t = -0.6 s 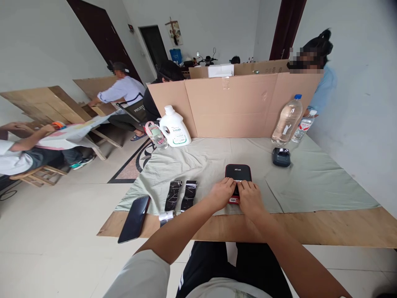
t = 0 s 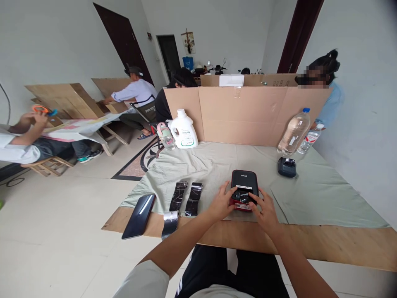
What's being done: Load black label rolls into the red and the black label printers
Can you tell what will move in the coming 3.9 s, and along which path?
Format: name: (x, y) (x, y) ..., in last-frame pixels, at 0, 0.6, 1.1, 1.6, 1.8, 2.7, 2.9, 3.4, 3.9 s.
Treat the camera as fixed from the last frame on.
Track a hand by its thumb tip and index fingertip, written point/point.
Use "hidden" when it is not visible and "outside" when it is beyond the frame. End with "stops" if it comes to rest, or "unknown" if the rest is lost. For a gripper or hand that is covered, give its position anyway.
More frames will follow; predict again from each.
red and black label printer: (244, 189) (219, 163) (197, 153) stops
small black label printer: (287, 166) (287, 166) (287, 166) (289, 167) (285, 164) (240, 186) (241, 187) (241, 190) (241, 190)
black label roll: (243, 195) (218, 165) hidden hidden hidden hidden hidden hidden hidden
left hand: (234, 205)/(237, 187) (211, 174)/(213, 160) (191, 162)/(190, 152) (241, 203)/(243, 190) (253, 220)/(257, 205) (232, 198)/(234, 187) (232, 197)/(235, 186) (232, 191)/(235, 186) (231, 186)/(236, 177)
right hand: (249, 202)/(249, 193) (225, 168)/(223, 164) (201, 159)/(200, 154) (268, 160)/(280, 153) (277, 165)/(295, 160) (236, 192)/(247, 184) (235, 194)/(246, 186) (244, 195)/(243, 193) (244, 195)/(243, 187)

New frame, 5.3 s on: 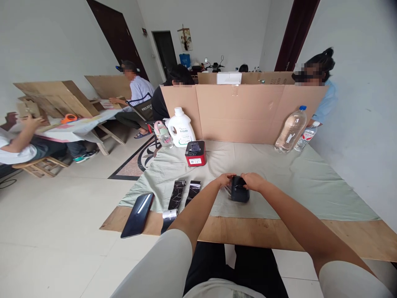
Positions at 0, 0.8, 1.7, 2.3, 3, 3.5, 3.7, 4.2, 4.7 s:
black label roll: hidden hidden (240, 180) (241, 180) (241, 180) (241, 179) (241, 179) (238, 176) (162, 211)
right hand: (245, 186)/(241, 180) (246, 186)/(243, 180) (246, 175)/(245, 169) (248, 194)/(248, 184) (246, 194)/(247, 184) (239, 196)/(245, 184) stops

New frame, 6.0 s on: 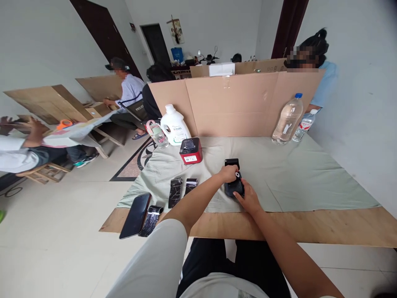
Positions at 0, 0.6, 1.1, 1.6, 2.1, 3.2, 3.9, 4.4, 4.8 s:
left hand: (235, 176)/(237, 172) (236, 175)/(238, 174) (236, 177)/(237, 174) (236, 177)/(238, 174) (235, 177)/(236, 174) (237, 177)/(237, 176) (231, 167)/(235, 165) (235, 192)/(235, 180) (234, 194)/(233, 183)

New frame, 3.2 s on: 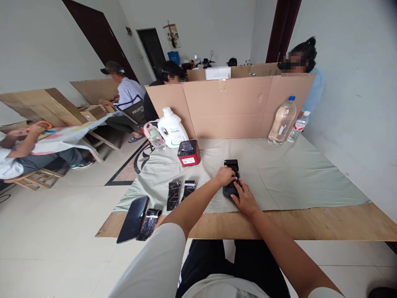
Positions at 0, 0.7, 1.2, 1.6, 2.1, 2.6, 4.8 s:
red and black label printer: (189, 153) (189, 153) (189, 153) (189, 153) (189, 153) (189, 153) (232, 178)
small black label printer: (231, 184) (231, 184) (232, 184) (232, 184) (231, 185) (231, 179) (278, 160)
left hand: (235, 178)/(234, 176) (228, 168)/(232, 166) (233, 192)/(233, 180) (232, 194)/(231, 183) (227, 194)/(225, 178) (227, 202)/(226, 189) unknown
right hand: (232, 194)/(234, 181) (233, 194)/(234, 182) (232, 194)/(236, 179) (230, 193)/(235, 180) (232, 194)/(236, 179) (227, 186)/(239, 171) (243, 193)/(241, 181)

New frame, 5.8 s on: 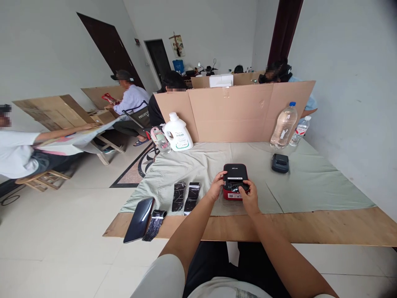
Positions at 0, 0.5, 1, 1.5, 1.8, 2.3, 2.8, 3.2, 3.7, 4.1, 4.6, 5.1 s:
black label roll: (234, 185) (234, 185) (234, 185) (237, 178) (236, 178) (176, 193) (165, 201) (164, 195) stops
black label roll: (192, 197) (192, 197) (192, 197) (192, 197) (192, 197) (192, 197) (192, 197) (192, 199) (237, 194) (237, 184) stops
left hand: (224, 184)/(227, 172) (225, 179)/(227, 167) (228, 172)/(226, 166) (240, 179)/(239, 176) (238, 179)/(240, 174) (180, 186)/(184, 181) (173, 189)/(176, 180) (194, 189)/(199, 185) (231, 183)/(236, 178) (235, 180)/(237, 175) (237, 179)/(238, 175) (232, 162)/(235, 154)
right hand: (241, 187)/(243, 182) (241, 187)/(248, 178) (244, 188)/(247, 179) (249, 190)/(247, 181) stops

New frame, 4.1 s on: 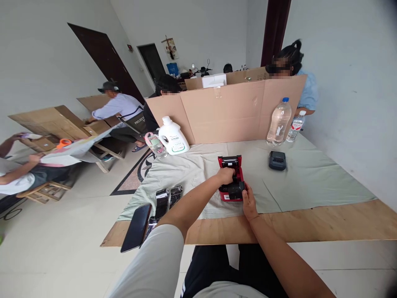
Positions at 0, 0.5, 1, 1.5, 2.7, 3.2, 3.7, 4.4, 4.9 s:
red and black label printer: (231, 180) (231, 181) (231, 181) (231, 183) (231, 182) (230, 181) (229, 181) (191, 157) (191, 159)
left hand: (232, 181)/(233, 176) (233, 180)/(235, 176) (227, 163)/(230, 155) (230, 183)/(230, 171) (229, 189)/(222, 174) (230, 189)/(220, 173) unknown
right hand: (244, 191)/(243, 182) (243, 191)/(243, 182) (243, 191)/(244, 182) (239, 190)/(243, 174) (236, 190)/(241, 177) (236, 190)/(241, 179) (236, 190)/(242, 181) (193, 160)/(196, 157) (213, 161)/(218, 155)

